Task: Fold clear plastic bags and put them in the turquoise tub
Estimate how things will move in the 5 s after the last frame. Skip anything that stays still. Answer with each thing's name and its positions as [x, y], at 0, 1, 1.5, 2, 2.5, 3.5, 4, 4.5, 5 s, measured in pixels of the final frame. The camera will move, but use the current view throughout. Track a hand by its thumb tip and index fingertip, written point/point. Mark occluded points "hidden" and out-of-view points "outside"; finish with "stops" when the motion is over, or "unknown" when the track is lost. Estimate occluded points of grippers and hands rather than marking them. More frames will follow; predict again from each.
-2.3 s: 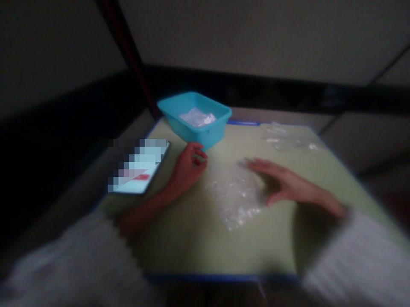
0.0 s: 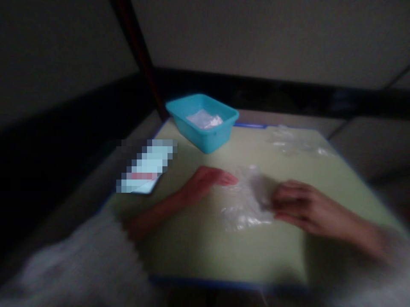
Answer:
clear plastic bag: [246, 199] [246, 198] [246, 199] [245, 199] [245, 196] [244, 198] [243, 190] [243, 175] [241, 177]
left hand: [228, 171]/[236, 184] [234, 178]/[238, 191] [234, 179]/[237, 191] [233, 179]/[237, 190] [233, 179]/[237, 191] [233, 178]/[237, 191] [230, 172]/[234, 186] [218, 172]/[220, 180] [221, 187]/[219, 171]
right hand: [277, 217]/[272, 216] [274, 221]/[280, 228] [276, 224]/[279, 229] [275, 224]/[276, 230] [280, 218]/[280, 226] [280, 219]/[270, 217] [275, 206]/[263, 203] [266, 173]/[272, 181] [262, 177]/[268, 168]

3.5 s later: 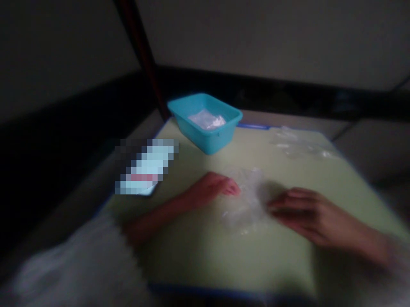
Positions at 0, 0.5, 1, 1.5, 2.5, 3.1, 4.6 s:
clear plastic bag: [247, 201] [245, 194] [246, 177] [244, 180] [243, 185] [248, 185] [244, 185]
left hand: [235, 181]/[239, 194] [233, 174]/[237, 189] [220, 174]/[221, 182] [223, 189]/[221, 173] [223, 169]/[223, 173] [242, 185]/[247, 172] [244, 202]/[241, 174]
right hand: [284, 224]/[273, 222] [278, 211]/[267, 207] [269, 176]/[275, 184] [266, 180]/[271, 171] [266, 180]/[266, 173] [258, 188]/[252, 169] [253, 192]/[251, 170]

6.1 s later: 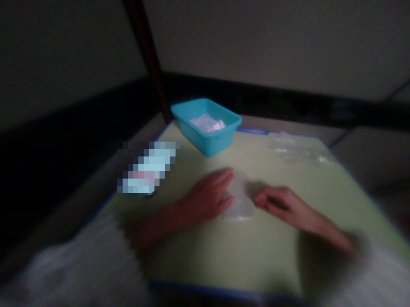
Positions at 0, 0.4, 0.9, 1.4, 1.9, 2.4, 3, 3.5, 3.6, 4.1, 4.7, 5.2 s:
clear plastic bag: [238, 195] [238, 194] [237, 191] [236, 190] [237, 192] [237, 193] [237, 193] [238, 190] [239, 191] [241, 187] stops
left hand: [233, 197]/[235, 176] [240, 215]/[238, 180] [240, 234]/[253, 202] [240, 240]/[253, 207] [233, 212]/[247, 192] [229, 228]/[241, 181] [234, 210]/[233, 183] [236, 224]/[227, 211] [236, 229]/[227, 211] [231, 197]/[230, 202] [231, 187]/[224, 193] [228, 184]/[224, 189]
right hand: [260, 204]/[260, 210] [261, 217]/[255, 217] [266, 223]/[266, 231] [266, 224]/[254, 221] [263, 223]/[258, 229] [263, 222]/[253, 225] [258, 215]/[259, 220] [256, 218]/[254, 221] [257, 214]/[252, 218] [255, 207]/[254, 205] [251, 187]/[255, 181] [249, 183]/[256, 175]

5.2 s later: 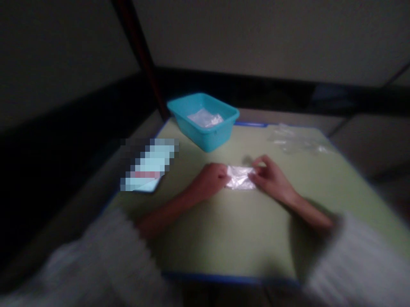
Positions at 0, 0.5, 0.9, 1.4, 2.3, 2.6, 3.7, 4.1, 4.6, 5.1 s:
clear plastic bag: [241, 177] [240, 177] [240, 177] [235, 177] [239, 182] [238, 181] [240, 178] [239, 177] [247, 172] [247, 174]
left hand: [229, 178]/[224, 183] [228, 180]/[226, 168] [227, 180]/[228, 163] [226, 177]/[227, 161] [236, 192]/[242, 173] [237, 195]/[238, 173] [231, 194]/[237, 174] [231, 193]/[236, 175] [235, 177]/[230, 184] [238, 181]/[234, 186]
right hand: [249, 176]/[255, 168] [248, 174]/[253, 167] [254, 172]/[255, 171] [240, 190]/[233, 173] [235, 206]/[236, 167] [235, 207]/[235, 171] [255, 189]/[252, 190] [250, 186]/[249, 190] [264, 167]/[265, 165] [256, 175]/[254, 169]

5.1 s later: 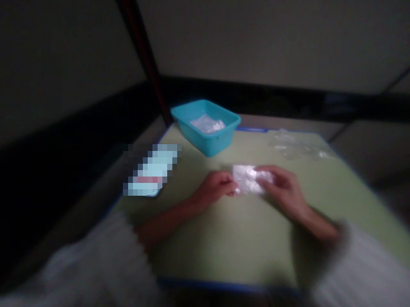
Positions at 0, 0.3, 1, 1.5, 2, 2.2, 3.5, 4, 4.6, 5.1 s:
clear plastic bag: [249, 179] [252, 177] [247, 182] [263, 152] [258, 147] [259, 148] [245, 157] [249, 159] [215, 126] [215, 126]
turquoise plastic tub: [206, 127] [206, 127] [206, 126] [218, 131] [249, 160] [251, 159] [262, 168] [259, 167] [220, 138] [210, 131]
left hand: [239, 186]/[236, 191] [242, 192]/[239, 196] [195, 130]/[193, 142] [195, 138]/[194, 139] [214, 163]/[213, 161] [218, 165]/[215, 166] [231, 176]/[224, 180] [228, 173]/[221, 176] [201, 144]/[195, 147] [201, 135]/[195, 142]
right hand: [258, 180]/[255, 174] [257, 180]/[257, 171] [251, 178]/[249, 172] [266, 140]/[266, 136] [270, 140]/[267, 135] [271, 140]/[266, 132] [247, 159]/[242, 152] [259, 152]/[244, 151] [266, 137]/[258, 135] [265, 155]/[259, 157]

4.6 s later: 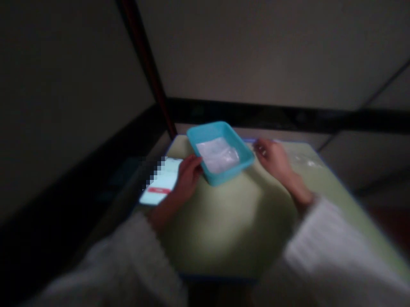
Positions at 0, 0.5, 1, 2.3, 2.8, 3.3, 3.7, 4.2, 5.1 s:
clear plastic bag: [299, 158] [299, 158] [294, 158] [254, 187] [236, 223] [242, 223] [235, 222] [240, 225] [243, 214]
turquoise plastic tub: [220, 153] [211, 146] stops
left hand: [204, 159]/[198, 161] [203, 150]/[198, 156] [208, 159]/[210, 159] [230, 204]/[236, 191] [232, 193]/[229, 189] [226, 206]/[227, 183] [211, 178]/[216, 164] [247, 250]/[259, 228] [217, 186]/[221, 181]
right hand: [260, 151]/[252, 149] [260, 165]/[255, 166] [266, 170]/[268, 161] [250, 198]/[249, 202] [260, 190]/[258, 191] [256, 186]/[262, 172] [260, 196]/[258, 178] [258, 190]/[251, 187] [255, 197]/[252, 175]

